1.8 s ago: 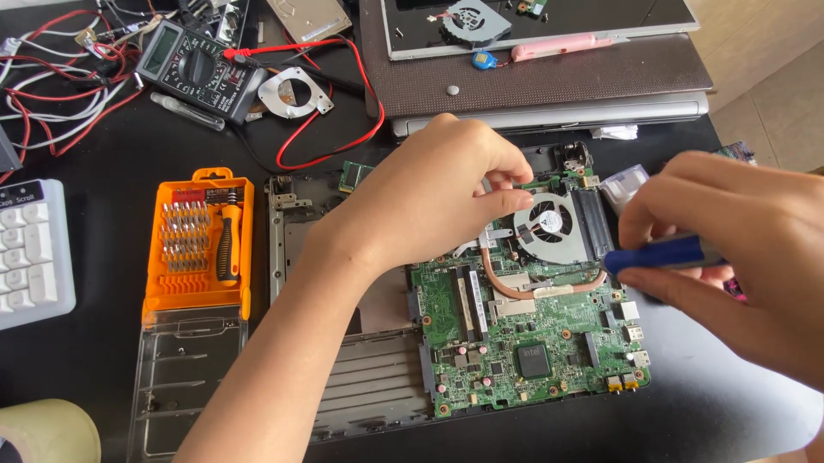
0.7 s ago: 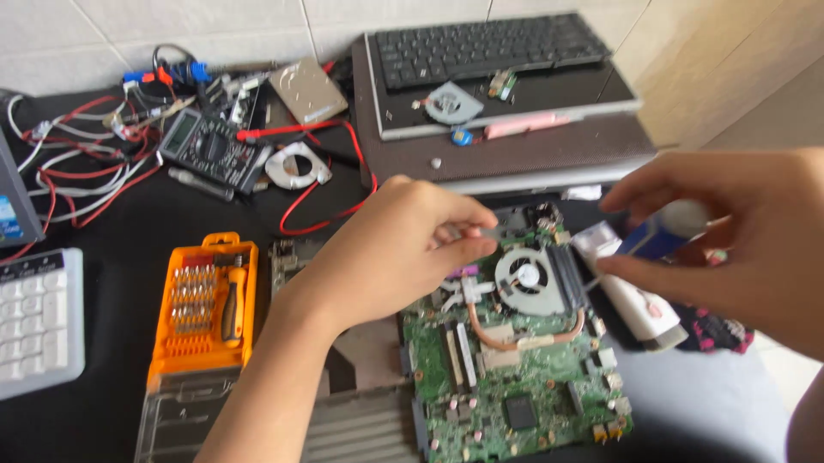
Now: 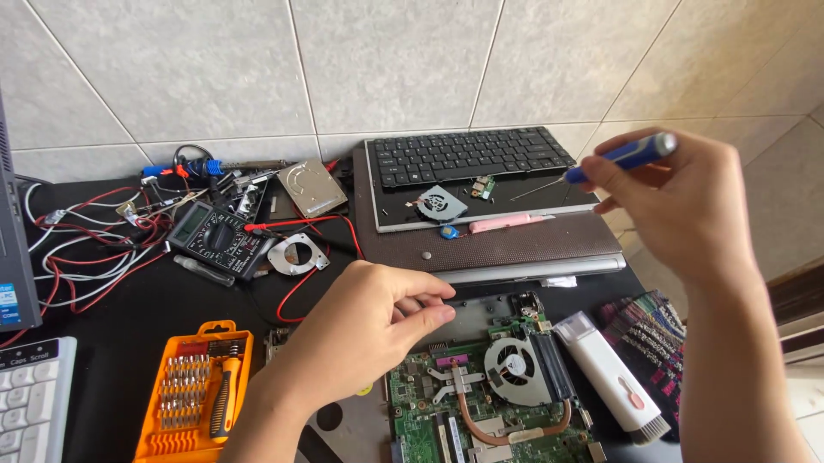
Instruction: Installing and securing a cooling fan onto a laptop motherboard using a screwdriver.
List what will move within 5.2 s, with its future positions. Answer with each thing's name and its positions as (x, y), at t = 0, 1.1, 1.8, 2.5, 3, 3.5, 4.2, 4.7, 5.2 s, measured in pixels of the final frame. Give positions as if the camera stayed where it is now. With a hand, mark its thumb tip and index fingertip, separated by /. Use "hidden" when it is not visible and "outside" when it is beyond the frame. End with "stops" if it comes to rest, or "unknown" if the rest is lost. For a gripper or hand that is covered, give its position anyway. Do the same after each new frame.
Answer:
blue-handled screwdriver: (612, 161) (573, 166) (548, 207) (537, 238) (480, 265) (465, 277) (471, 281) stops
tiny screw: hidden (489, 203) (457, 268) hidden hidden hidden hidden hidden hidden
left hand: (455, 314)/(459, 303) (444, 313)/(449, 299) (441, 302)/(438, 284) (451, 310)/(453, 307) (422, 300)/(427, 293) (425, 301)/(426, 298) (431, 302)/(429, 302) stops
right hand: (584, 166)/(594, 158) (551, 170)/(558, 165) (529, 220)/(533, 211) (517, 254)/(515, 239) (459, 286)/(469, 276) (446, 298)/(454, 289) (452, 302)/(459, 292) (453, 308)/(459, 293) (458, 305)/(463, 290)

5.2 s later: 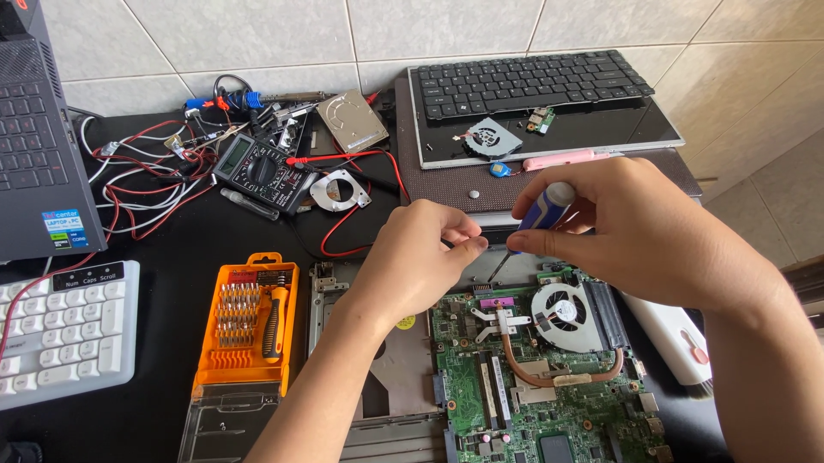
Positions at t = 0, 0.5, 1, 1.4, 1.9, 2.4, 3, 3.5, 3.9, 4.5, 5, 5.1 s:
left hand: (483, 242)/(479, 248) (482, 242)/(478, 247) (469, 246)/(477, 241) (469, 252)/(475, 242) (467, 253)/(474, 242) (469, 258)/(477, 250) (469, 259)/(478, 250) (467, 260)/(476, 250) (465, 260)/(476, 252) (483, 291)/(461, 290) (452, 265)/(469, 265) (445, 260)/(462, 261)

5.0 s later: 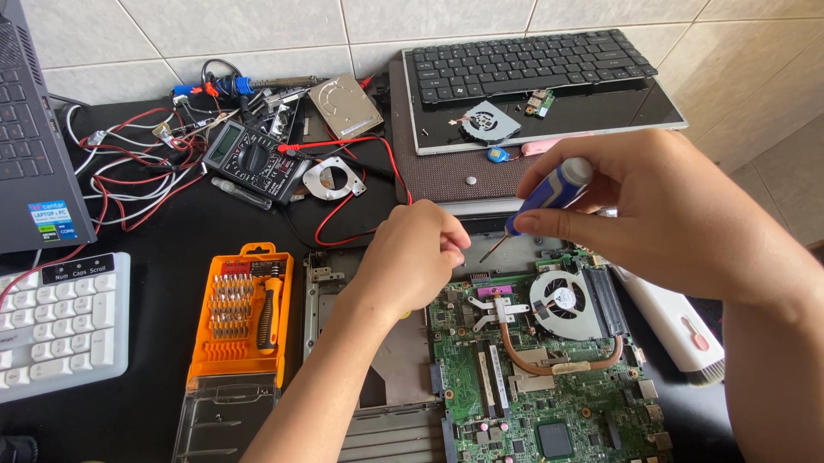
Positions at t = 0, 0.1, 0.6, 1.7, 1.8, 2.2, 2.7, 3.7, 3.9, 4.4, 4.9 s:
blue-handled screwdriver: (541, 199) (530, 202) (516, 208) (525, 206) (526, 206) (533, 206) (623, 179) (662, 267) (659, 268) (651, 271) (651, 271)
tiny screw: hidden hidden hidden hidden hidden (470, 262) (495, 242) (538, 331) (536, 336) stops
left hand: (449, 255)/(466, 254) (442, 249)/(459, 250) (446, 248)/(459, 251) (467, 272)/(469, 254) (469, 273)/(472, 257) (469, 266)/(472, 278) (489, 258)/(499, 263) (535, 345)/(534, 322) (535, 349)/(533, 327) (533, 351)/(534, 330) (533, 352)/(535, 333)
right hand: (519, 228)/(524, 209) (509, 228)/(515, 212) (491, 233)/(498, 215) (506, 231)/(510, 213) (507, 233)/(511, 213) (513, 232)/(517, 211) (594, 204)/(596, 171) (717, 242)/(656, 242) (714, 242)/(654, 244) (698, 246)/(643, 249) (703, 244)/(645, 245)

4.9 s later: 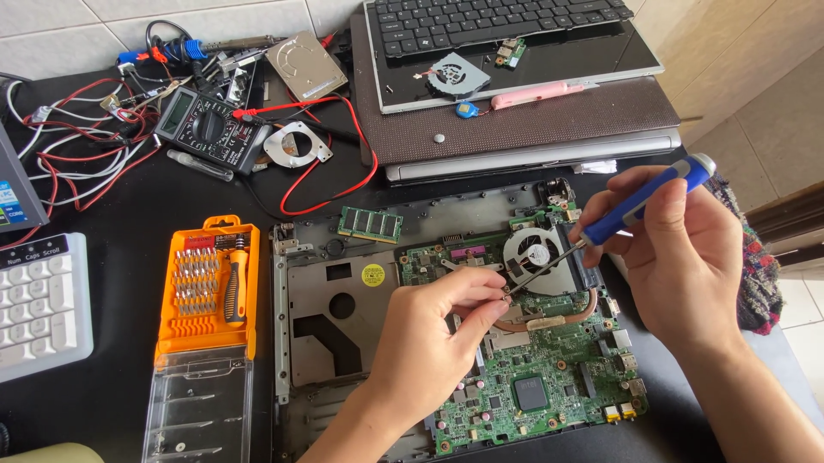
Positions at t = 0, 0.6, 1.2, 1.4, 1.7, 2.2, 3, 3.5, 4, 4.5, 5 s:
blue-handled screwdriver: (621, 216) (616, 226) (646, 156) (652, 145) (614, 182) (588, 198) (569, 206) (560, 209) stops
tiny screw: (506, 295) (501, 298) (551, 297) (544, 285) (537, 295) (529, 300) (524, 289) (521, 293) stops
left hand: (503, 307)/(505, 288) (501, 307)/(504, 290) (552, 307)/(558, 283) (547, 296)/(555, 270) (540, 301)/(555, 281) (535, 307)/(547, 287) (529, 294)/(541, 276) (525, 297)/(539, 280) (522, 298)/(537, 276) (524, 306)/(536, 276) (525, 307)/(532, 277)
right hand: (671, 183)/(615, 190) (647, 195)/(607, 205) (599, 160)/(600, 151) (618, 148)/(612, 136) (588, 216)/(578, 190) (573, 239)/(555, 206) (549, 250)/(539, 217) (542, 249)/(531, 222) stops

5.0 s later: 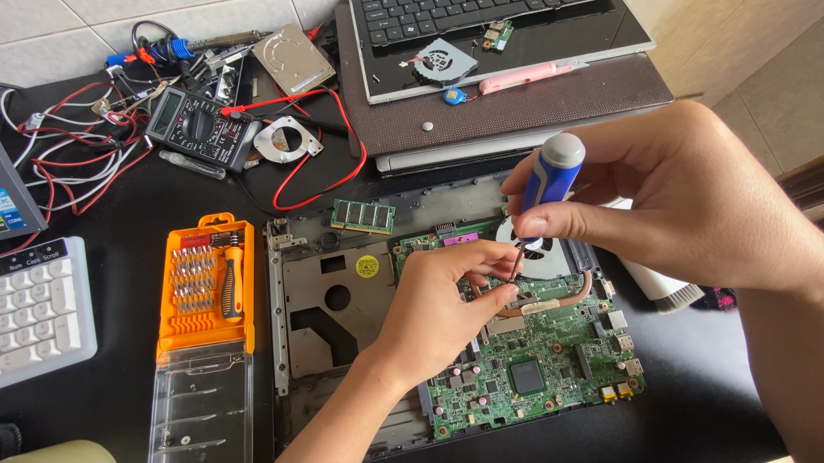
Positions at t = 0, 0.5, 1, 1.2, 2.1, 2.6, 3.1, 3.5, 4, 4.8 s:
blue-handled screwdriver: (543, 193) (541, 193) (538, 195) (537, 195) (584, 196) (587, 204) (597, 202) (594, 207) stops
left hand: (516, 291)/(521, 261) (508, 288)/(517, 262) (514, 289)/(520, 265) (513, 288)/(515, 267) (476, 281)/(480, 258) (477, 283)/(482, 262) (480, 283)/(486, 267) stops
right hand: (525, 236)/(512, 204) (523, 236)/(511, 205) (523, 240)/(510, 205) (521, 239)/(506, 204) (573, 214)/(565, 205) (572, 223)/(565, 208) (582, 220)/(575, 201) (581, 224)/(574, 210) stops

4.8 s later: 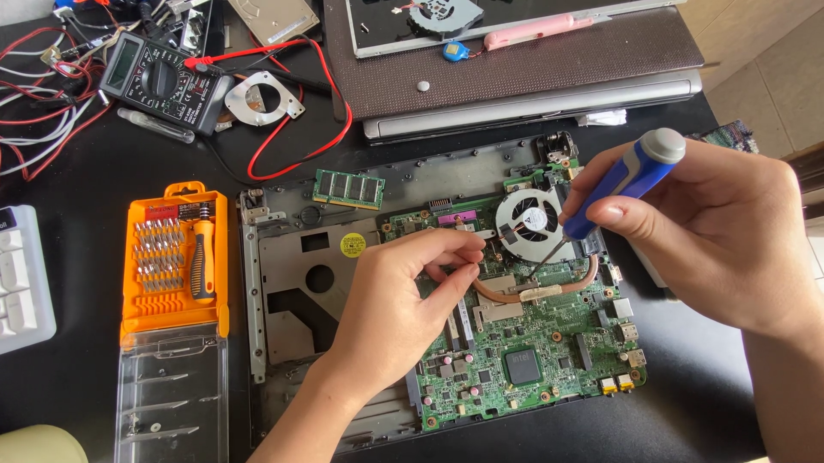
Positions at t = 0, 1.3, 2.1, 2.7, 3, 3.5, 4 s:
blue-handled screwdriver: (613, 190) (614, 180) (608, 192) (606, 163) (592, 162) (560, 169) (553, 168)
tiny screw: hidden (488, 278) (493, 287) (522, 275) hidden hidden hidden
left hand: (476, 271)/(485, 252) (490, 287)/(489, 245) (498, 299)/(506, 257) (528, 279)/(540, 257) (529, 272)/(546, 246) (520, 274)/(533, 243) (516, 273)/(529, 243)
right hand: (597, 209)/(588, 198) (637, 165)/(592, 153) (616, 187)/(592, 159) (575, 193)/(567, 163) (563, 215)/(556, 175) (534, 217)/(527, 183) (530, 217)/(523, 188)

